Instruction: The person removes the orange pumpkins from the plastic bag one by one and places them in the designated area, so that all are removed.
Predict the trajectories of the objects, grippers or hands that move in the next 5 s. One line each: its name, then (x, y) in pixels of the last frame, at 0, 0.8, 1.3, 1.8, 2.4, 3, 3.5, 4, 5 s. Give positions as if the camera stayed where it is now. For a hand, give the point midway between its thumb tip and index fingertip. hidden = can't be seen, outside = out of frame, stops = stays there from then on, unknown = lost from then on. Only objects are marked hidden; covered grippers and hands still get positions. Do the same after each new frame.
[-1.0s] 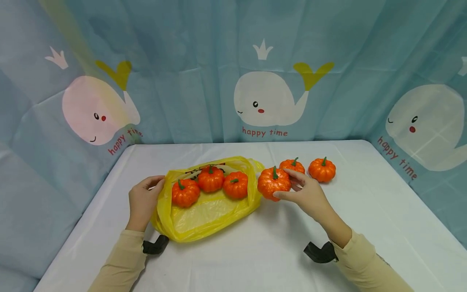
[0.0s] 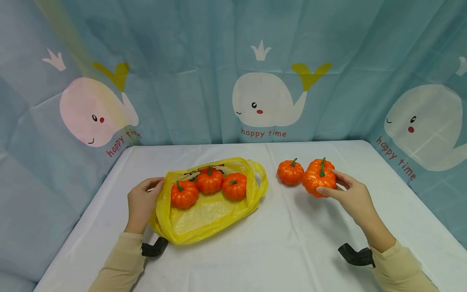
small orange pumpkin: (320, 181) (348, 178) (356, 174) (356, 170) (353, 170) stops
right hand: (323, 178) (354, 174) (363, 171) (362, 166) (361, 166) (361, 167) (362, 166) (361, 165) (277, 178)

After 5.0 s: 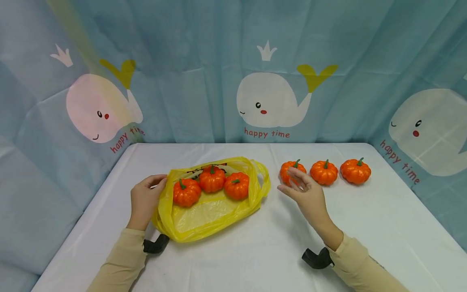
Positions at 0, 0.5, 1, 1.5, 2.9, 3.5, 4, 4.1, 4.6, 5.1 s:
small orange pumpkin: (187, 193) (187, 193) (187, 193) (187, 193) (186, 194) (186, 195) (185, 196) (185, 196) (189, 200) (205, 197)
right hand: (279, 178) (240, 188) (208, 195) (188, 193) (182, 192) (183, 195) (182, 196) (182, 197) (189, 199) (207, 197)

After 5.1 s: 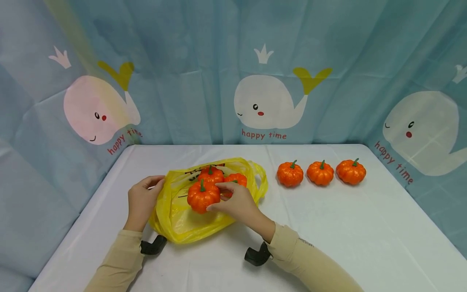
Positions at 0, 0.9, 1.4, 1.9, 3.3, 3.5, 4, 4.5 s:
small orange pumpkin: (204, 197) (247, 197) (276, 198) (293, 202) (301, 207) stops
right hand: (205, 197) (251, 199) (281, 201) (297, 204) (306, 210) stops

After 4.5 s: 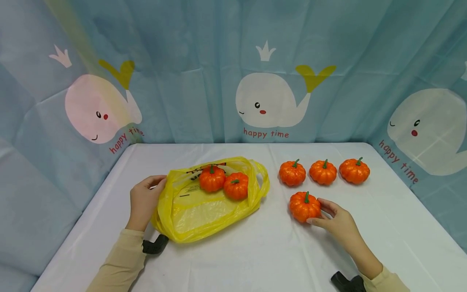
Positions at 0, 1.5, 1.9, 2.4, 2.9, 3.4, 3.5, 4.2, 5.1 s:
small orange pumpkin: (212, 179) (212, 179) (212, 179) (212, 179) (212, 179) (212, 180) (212, 180) (203, 187) (200, 187)
right hand: (309, 210) (290, 204) (258, 200) (227, 189) (212, 178) (209, 177) (209, 177) (201, 184) (196, 185)

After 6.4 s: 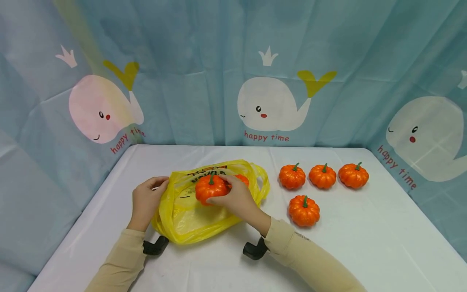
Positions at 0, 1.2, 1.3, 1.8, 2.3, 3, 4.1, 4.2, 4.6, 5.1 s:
small orange pumpkin: (212, 191) (255, 193) (261, 194) (283, 194) (308, 195) (332, 198) (344, 202) stops
right hand: (207, 187) (252, 191) (258, 193) (283, 192) (309, 193) (335, 196) (349, 199) (350, 199) (350, 202) (349, 203)

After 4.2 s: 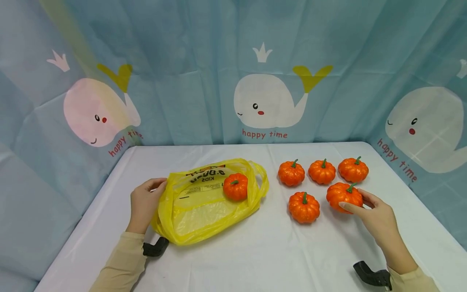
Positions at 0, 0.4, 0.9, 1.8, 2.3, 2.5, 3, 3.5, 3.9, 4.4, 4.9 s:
right hand: (350, 195) (350, 197) (349, 199) (348, 200) (349, 201) (350, 201) (355, 197) (332, 192) (293, 189) (251, 188) (227, 184)

